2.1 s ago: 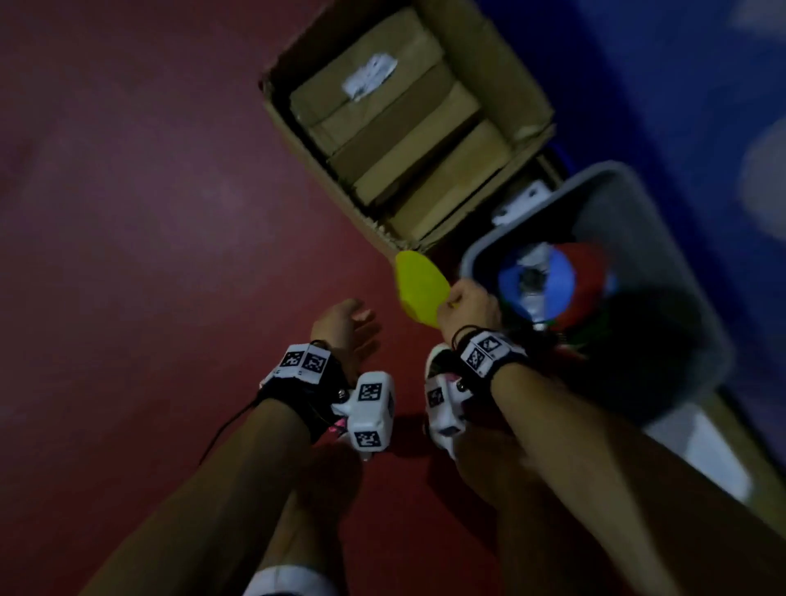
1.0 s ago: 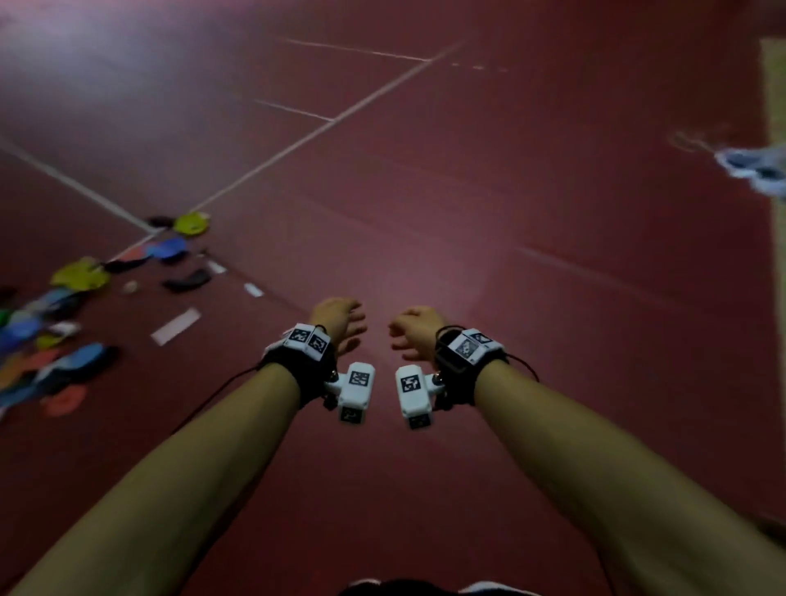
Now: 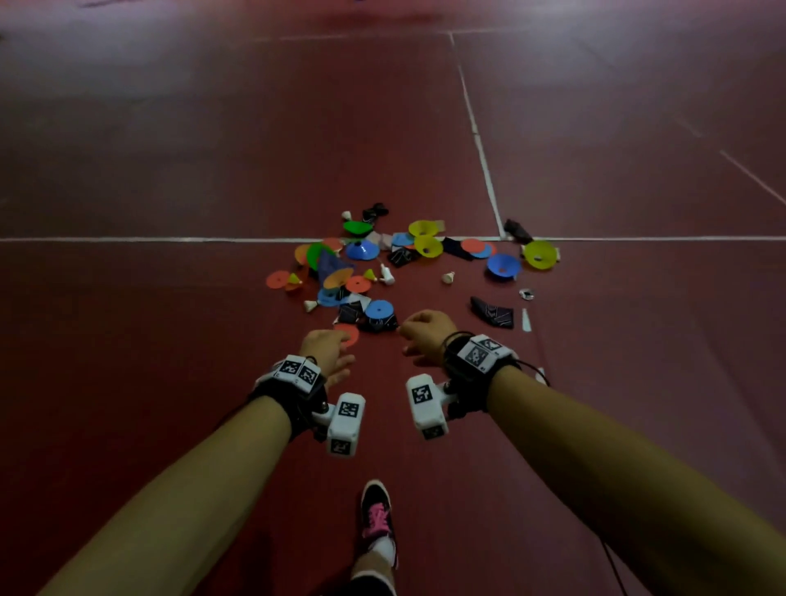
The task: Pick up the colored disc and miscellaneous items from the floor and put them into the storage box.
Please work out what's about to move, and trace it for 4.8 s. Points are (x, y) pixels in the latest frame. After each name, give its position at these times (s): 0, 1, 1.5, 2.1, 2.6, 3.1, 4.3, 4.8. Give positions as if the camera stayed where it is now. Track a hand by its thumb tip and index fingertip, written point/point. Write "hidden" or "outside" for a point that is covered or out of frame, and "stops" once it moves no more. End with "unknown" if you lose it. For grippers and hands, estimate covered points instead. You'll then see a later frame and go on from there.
red flat disc: (346, 334) (346, 334) (346, 334) (341, 333) (343, 326) (330, 284) (326, 199) (348, 133)
black patterned sock with white cloth: (354, 313) (354, 313) (354, 313) (354, 313) (354, 313) (357, 304) (359, 214) (375, 153)
left hand: (347, 333)/(351, 333) (270, 177)/(270, 178) (293, 214)/(296, 217) (331, 280)/(331, 280) (340, 272)/(339, 273) (332, 276)/(329, 267) (328, 181)/(327, 180) (347, 110)/(354, 110)
right hand: (398, 329)/(400, 329) (313, 184)/(314, 187) (323, 238)/(323, 234) (337, 316)/(356, 322) (333, 317)/(341, 320) (342, 288)/(353, 297) (348, 190)/(355, 189) (360, 119)/(364, 115)

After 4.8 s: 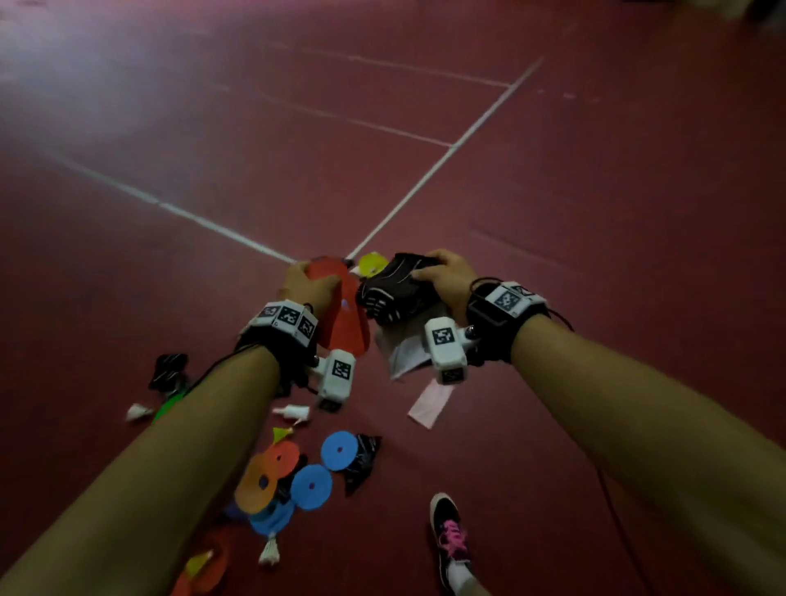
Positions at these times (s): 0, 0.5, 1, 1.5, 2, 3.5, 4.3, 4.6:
red flat disc: (341, 307) outside outside outside hidden hidden hidden hidden
black patterned sock with white cloth: (400, 301) outside outside outside hidden hidden hidden hidden
left hand: (337, 279)/(325, 271) outside outside outside unknown
right hand: (413, 277)/(415, 267) outside outside unknown

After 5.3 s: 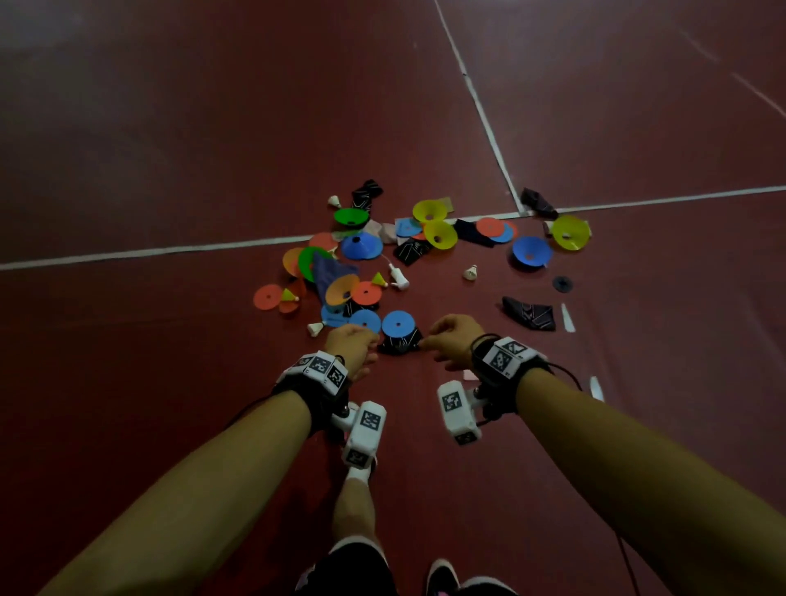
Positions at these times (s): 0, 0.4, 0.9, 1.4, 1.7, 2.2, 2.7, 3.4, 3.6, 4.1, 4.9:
blue flat disc: (398, 324) (398, 324) (398, 324) (398, 324) (397, 326) (391, 297) (402, 299) (420, 308) (416, 305) (412, 306) hidden
black sock with white lines: (400, 343) (400, 343) (400, 343) (400, 343) (417, 336) (406, 298) (411, 296) (430, 309) (425, 305) (421, 306) (401, 274)
pink folded cloth: (470, 375) (470, 375) (470, 375) (470, 375) (470, 375) (470, 375) (470, 375) (470, 364) (449, 365) (442, 361) (418, 279)
left hand: (376, 335)/(378, 335) (350, 235)/(351, 231) (374, 275)/(375, 277) (385, 295)/(386, 296) (389, 279)/(390, 281) (399, 287)/(389, 277) (409, 306)/(411, 284) (426, 316)/(433, 295) (422, 312)/(427, 292) (418, 314)/(423, 293) (403, 280)/(402, 262)
right hand: (418, 343)/(427, 336) (393, 260)/(402, 255) (399, 312)/(405, 295) (392, 354)/(392, 328) (396, 346)/(393, 333) (401, 296)/(402, 295) (430, 296)/(420, 306) (444, 361)/(446, 368) (427, 354)/(432, 356) (426, 357)/(438, 359) (414, 279)/(418, 277)

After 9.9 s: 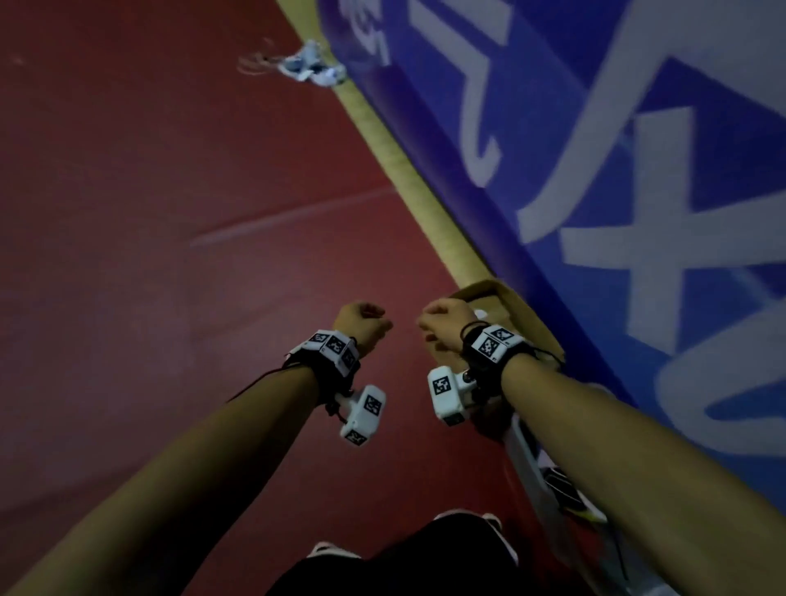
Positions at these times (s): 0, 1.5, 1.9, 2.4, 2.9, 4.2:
left hand: (390, 323)/(386, 318) outside outside outside outside outside
right hand: (418, 322)/(419, 324) outside outside outside outside outside

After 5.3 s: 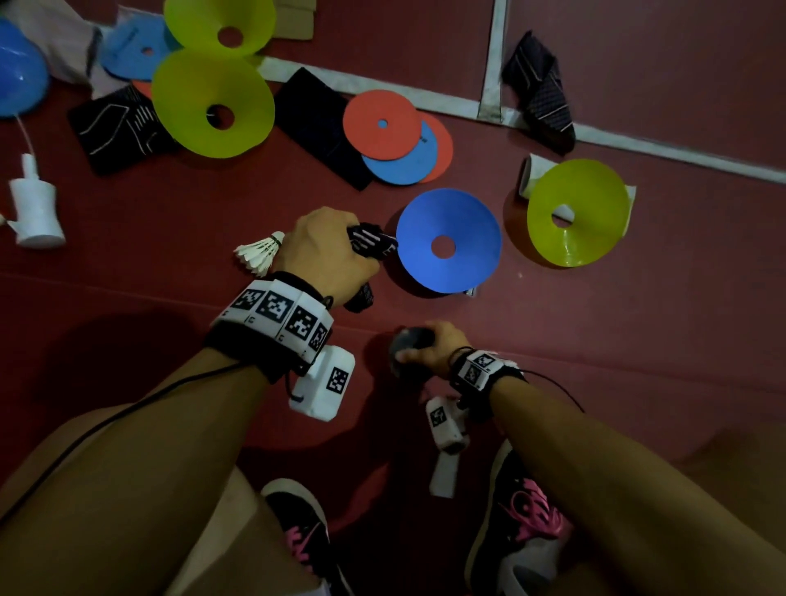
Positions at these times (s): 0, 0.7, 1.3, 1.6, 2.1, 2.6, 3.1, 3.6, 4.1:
dark sock with striped pattern: (366, 252) (363, 248) (61, 91) hidden hidden hidden hidden hidden hidden
small black glossy disc: (413, 353) (403, 300) (370, 109) hidden hidden hidden hidden hidden hidden
blue saucer cone: (448, 241) (452, 236) (391, 209) hidden hidden hidden hidden hidden hidden
left hand: (372, 261)/(359, 258) (366, 252)/(357, 245) outside unknown
right hand: (398, 351)/(422, 336) (435, 287)/(430, 285) (382, 53)/(392, 97) unknown

